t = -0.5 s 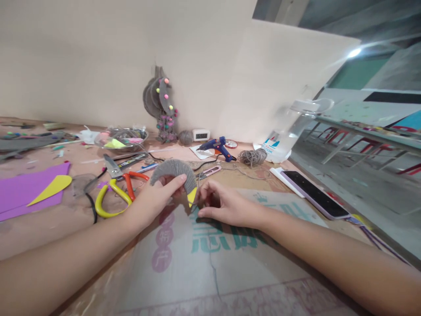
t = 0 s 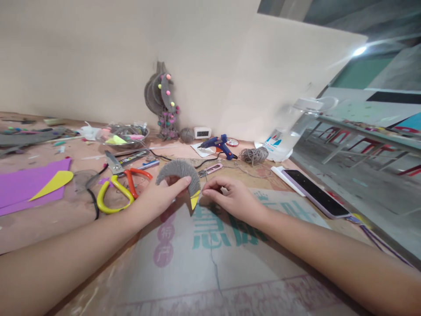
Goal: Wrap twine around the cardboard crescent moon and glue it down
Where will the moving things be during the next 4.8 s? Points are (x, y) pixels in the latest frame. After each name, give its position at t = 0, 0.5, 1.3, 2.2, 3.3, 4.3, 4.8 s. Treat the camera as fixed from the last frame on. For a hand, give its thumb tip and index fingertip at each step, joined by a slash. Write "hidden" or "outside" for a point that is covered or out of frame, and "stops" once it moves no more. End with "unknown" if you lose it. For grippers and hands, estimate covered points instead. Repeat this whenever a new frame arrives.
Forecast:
twine-wrapped yellow crescent moon: (182, 169) (184, 171) (192, 175) (193, 170) (186, 173) stops
loose strand of twine: (203, 191) (203, 190) (207, 188) (209, 185) (205, 194) (209, 186) (211, 187)
left hand: (194, 178)/(189, 190) (194, 180)/(187, 191) (198, 183)/(194, 193) (199, 190)/(203, 183) (196, 182)/(182, 199) (194, 178)/(185, 196) (194, 179)/(185, 196)
right hand: (204, 191)/(202, 194) (205, 189)/(204, 192) (205, 187)/(206, 193) (206, 184)/(209, 192) (203, 195)/(205, 197) (228, 161)/(218, 156) (221, 175)/(212, 168)

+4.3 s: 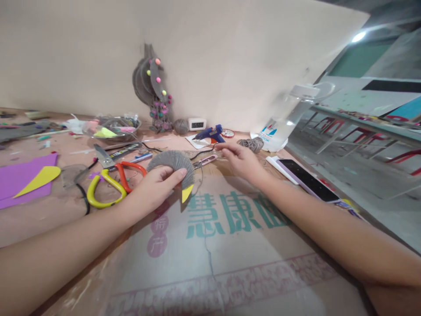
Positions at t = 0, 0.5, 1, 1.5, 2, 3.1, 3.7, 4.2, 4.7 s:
twine-wrapped yellow crescent moon: (177, 161) (178, 161) (178, 162) (178, 162) (180, 163) (182, 165) (186, 165) (185, 164) (183, 163)
pink thread snips: (206, 161) (208, 163) (255, 159) (222, 181) (212, 181) (218, 186) (217, 183) (214, 171) (206, 184)
loose strand of twine: (202, 176) (204, 177) (204, 177) (204, 177) (196, 187) (199, 182) (199, 184) (197, 196) (197, 196)
left hand: (187, 169)/(178, 188) (187, 170)/(178, 187) (186, 170)/(177, 188) (187, 170)/(178, 188) (189, 172)/(178, 190) (191, 176)/(177, 193) (193, 178)/(177, 193) (190, 175)/(177, 190) (188, 173)/(172, 189)
right hand: (222, 151)/(212, 146) (216, 166)/(207, 159) (252, 157)/(243, 156) (207, 179)/(203, 174) (197, 186)/(202, 180) (203, 182)/(202, 180) (198, 184)/(204, 190) (209, 179)/(209, 169) (210, 189)/(208, 179)

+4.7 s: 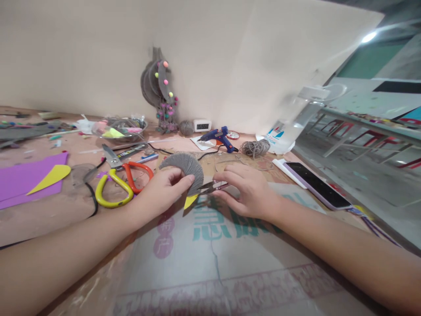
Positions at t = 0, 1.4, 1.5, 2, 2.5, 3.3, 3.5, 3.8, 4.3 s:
pink thread snips: (213, 186) (221, 168) (218, 170) (215, 173) (214, 168) (209, 177) (206, 177) (204, 190) hidden
left hand: (195, 175)/(178, 190) (192, 172)/(179, 187) (191, 171)/(177, 186) (187, 169)/(178, 182) (190, 171)/(177, 184) (193, 173)/(185, 186) stops
right hand: (216, 192)/(215, 181) (221, 174)/(223, 171) (219, 174)/(221, 171) (217, 178)/(218, 171) (219, 173)/(212, 162) (219, 181)/(218, 175) (217, 174)/(209, 166) (213, 177)/(211, 175) (202, 191)/(203, 193)

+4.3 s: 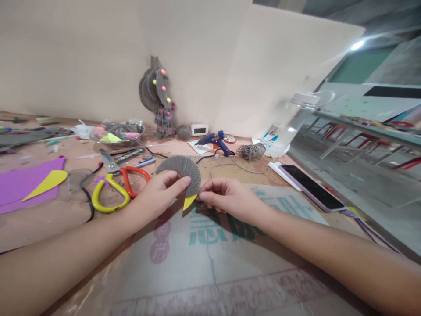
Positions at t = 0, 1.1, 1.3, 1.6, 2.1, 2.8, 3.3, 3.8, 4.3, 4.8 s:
twine-wrapped yellow crescent moon: (186, 167) (192, 168) (193, 167) (193, 168) (191, 167) (190, 166) (194, 167) (193, 168) (189, 166) (207, 153)
left hand: (191, 177)/(180, 193) (195, 182)/(186, 197) (196, 185)/(189, 199) (197, 188)/(188, 201) (195, 186)/(187, 198) (195, 185)/(186, 198) (197, 188)/(191, 201) (197, 191)/(189, 203) (194, 182)/(187, 196) (197, 183)/(201, 191)
right hand: (198, 195)/(199, 197) (201, 189)/(201, 193) (203, 187)/(204, 192) (203, 185)/(208, 194) (201, 192)/(204, 195) (204, 185)/(205, 192) (204, 186)/(207, 193) (204, 187)/(208, 194) (203, 190)/(202, 193) (211, 183)/(217, 189)

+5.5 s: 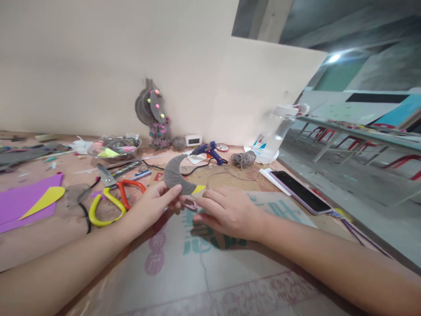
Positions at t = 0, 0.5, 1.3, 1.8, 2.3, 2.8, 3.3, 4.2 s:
blue hot glue gun: (209, 150) (209, 150) (216, 143) (235, 180) (228, 199) (221, 200) (221, 200) (224, 199)
right hand: (199, 214)/(200, 204) (233, 155)/(228, 151) (213, 152)/(211, 154) (227, 187)/(226, 190) (219, 209)/(226, 207) (214, 212)/(223, 208) (214, 211)/(224, 208) (216, 209)/(227, 207)

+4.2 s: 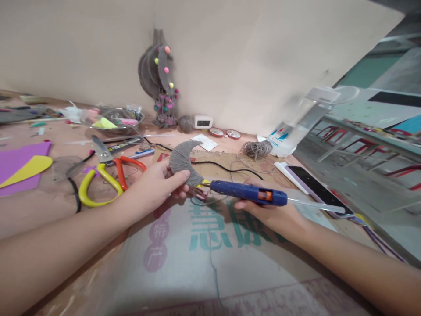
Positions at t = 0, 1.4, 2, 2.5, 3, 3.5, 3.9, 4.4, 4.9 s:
twine-wrapped yellow crescent moon: (180, 160) (182, 160) (183, 156) (185, 157) (185, 160) (183, 157) (180, 154) (184, 164) (191, 163)
blue hot glue gun: (249, 192) (262, 166) (218, 127) (212, 121) (211, 124) (215, 131) (220, 131) stops
loose strand of twine: (217, 200) (217, 200) (217, 200) (217, 200) (217, 200) (217, 200) (217, 200) (207, 201) (210, 195)
left hand: (194, 172)/(187, 176) (195, 172)/(189, 179) (196, 169)/(187, 178) (197, 171)/(189, 178) (197, 172)/(191, 180) (195, 170)/(188, 179) (194, 167)/(188, 176) (194, 170)/(189, 150) (205, 198)/(201, 175)
right hand: (233, 202)/(245, 202) (249, 176)/(251, 187) (215, 131)/(214, 138) (206, 126)/(207, 132) (207, 125)/(210, 135) (215, 137)/(219, 134) (214, 190)/(212, 184) (213, 203)/(209, 200) (217, 195)/(211, 196)

